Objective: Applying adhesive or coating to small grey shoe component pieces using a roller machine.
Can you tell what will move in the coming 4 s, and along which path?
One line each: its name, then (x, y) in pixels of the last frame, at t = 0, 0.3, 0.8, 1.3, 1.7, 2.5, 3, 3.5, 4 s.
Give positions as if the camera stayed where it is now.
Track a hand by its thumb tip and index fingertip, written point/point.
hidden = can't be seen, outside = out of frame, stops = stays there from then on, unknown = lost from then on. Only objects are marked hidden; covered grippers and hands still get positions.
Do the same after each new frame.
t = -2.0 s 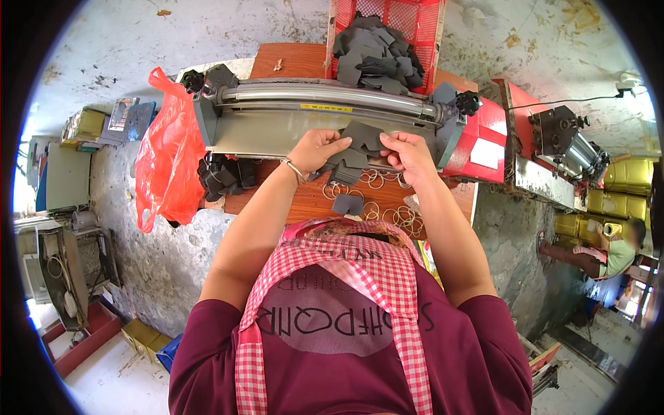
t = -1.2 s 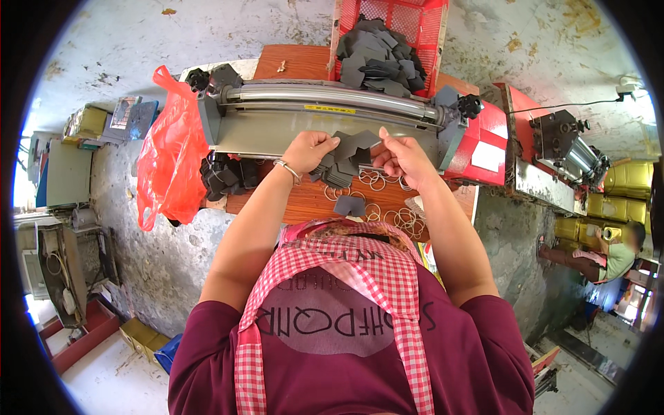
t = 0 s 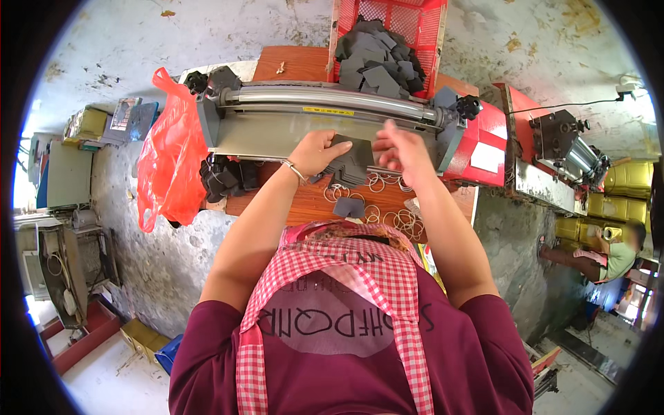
left hand: (347, 146)/(347, 142) (349, 147)/(350, 144) (349, 147)/(346, 145) (350, 154)/(346, 152) (351, 153)/(349, 153) (346, 157)/(345, 156) (346, 158)/(345, 156) (354, 155)/(352, 154) (350, 149)/(347, 151)
right hand: (396, 126)/(391, 136) (389, 127)/(385, 136) (372, 142)/(376, 152) (383, 141)/(383, 145) (381, 135)/(381, 146) (378, 137)/(381, 137) (390, 162)/(385, 154) (392, 131)/(388, 144) (395, 129)/(391, 139)

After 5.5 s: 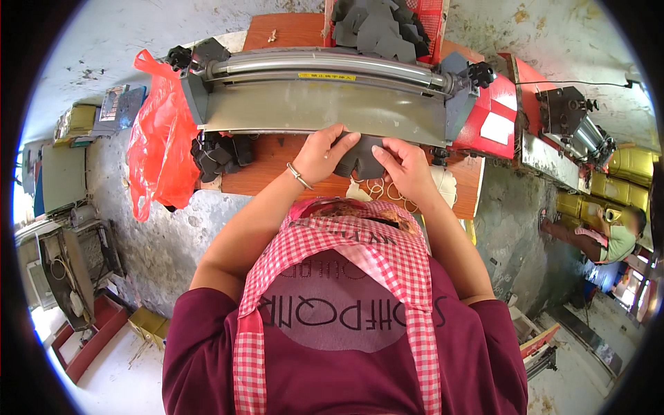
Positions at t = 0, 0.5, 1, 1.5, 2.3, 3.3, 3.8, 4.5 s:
stack of grey shoe pieces: (360, 157) (356, 133) (356, 131) (354, 128) (355, 125) (357, 125) (360, 129) (351, 126)
left hand: (354, 143)/(352, 138) (352, 118)/(346, 121) (350, 119)/(348, 120) (350, 113)/(350, 117) (351, 114)/(349, 114) (350, 116)/(339, 118) (353, 118)/(345, 118) (351, 120)/(347, 121)
right hand: (377, 154)/(376, 145) (384, 116)/(385, 115) (384, 108)/(385, 119) (395, 94)/(391, 106) (399, 93)/(392, 106) (375, 112)/(377, 123) (374, 117)/(373, 123) (409, 95)/(401, 104)

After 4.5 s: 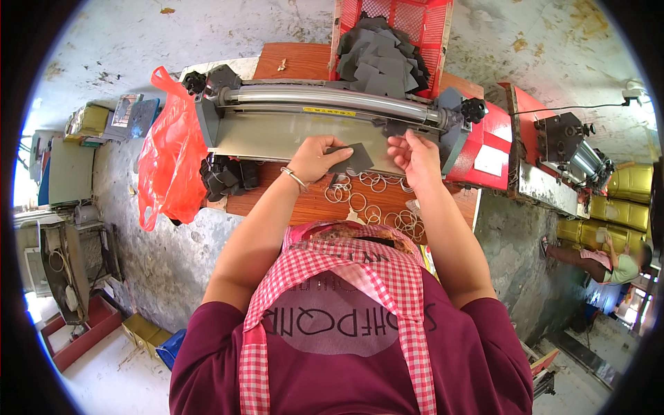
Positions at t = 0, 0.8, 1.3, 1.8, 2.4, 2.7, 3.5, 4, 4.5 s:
heap of coated grey pieces: (381, 58) (381, 58) (376, 65) (394, 59) (390, 51) (387, 52) (389, 47) stops
left hand: (350, 153)/(348, 154) (349, 86)/(328, 70) (364, 97)/(340, 67) (386, 69)/(378, 23) (376, 105)/(396, 93) (374, 103)/(389, 95) (390, 98)/(416, 90) (376, 83)/(407, 75) (374, 75)/(408, 56)
right hand: (406, 130)/(399, 138) (450, 64)/(441, 69) (391, 84)/(391, 68) (418, 64)/(417, 43) (427, 100)/(413, 86) (418, 84)/(406, 67) (425, 74)/(424, 78) (431, 70)/(432, 74) (430, 67)/(433, 72)

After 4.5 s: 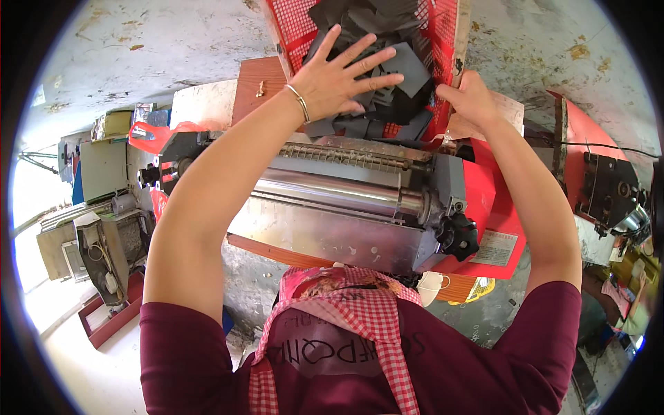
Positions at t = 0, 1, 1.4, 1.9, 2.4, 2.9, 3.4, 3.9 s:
red plastic basket: (368, 50) (413, 51) (610, 133) (565, 116) (560, 117) (566, 124) stops
heap of coated grey pieces: (371, 60) (396, 37) (611, 124) (551, 109) (549, 109) (553, 115) stops
single grey shoe piece: hidden (263, 135) (316, 111) (303, 122) (394, 157) (540, 107) hidden hidden
left hand: (358, 108)/(402, 79) outside (301, 121)/(331, 101) (294, 120)/(301, 110) (384, 144)/(389, 141) (526, 94)/(522, 75) (538, 89)/(526, 57) (122, 237)/(132, 226)
right hand: (442, 89)/(448, 95) (555, 129)/(544, 113) (613, 197)/(612, 203) (558, 153)/(559, 157) (556, 152)/(550, 161) (568, 207)/(563, 206) (519, 281)/(519, 274) (417, 309)/(413, 299)

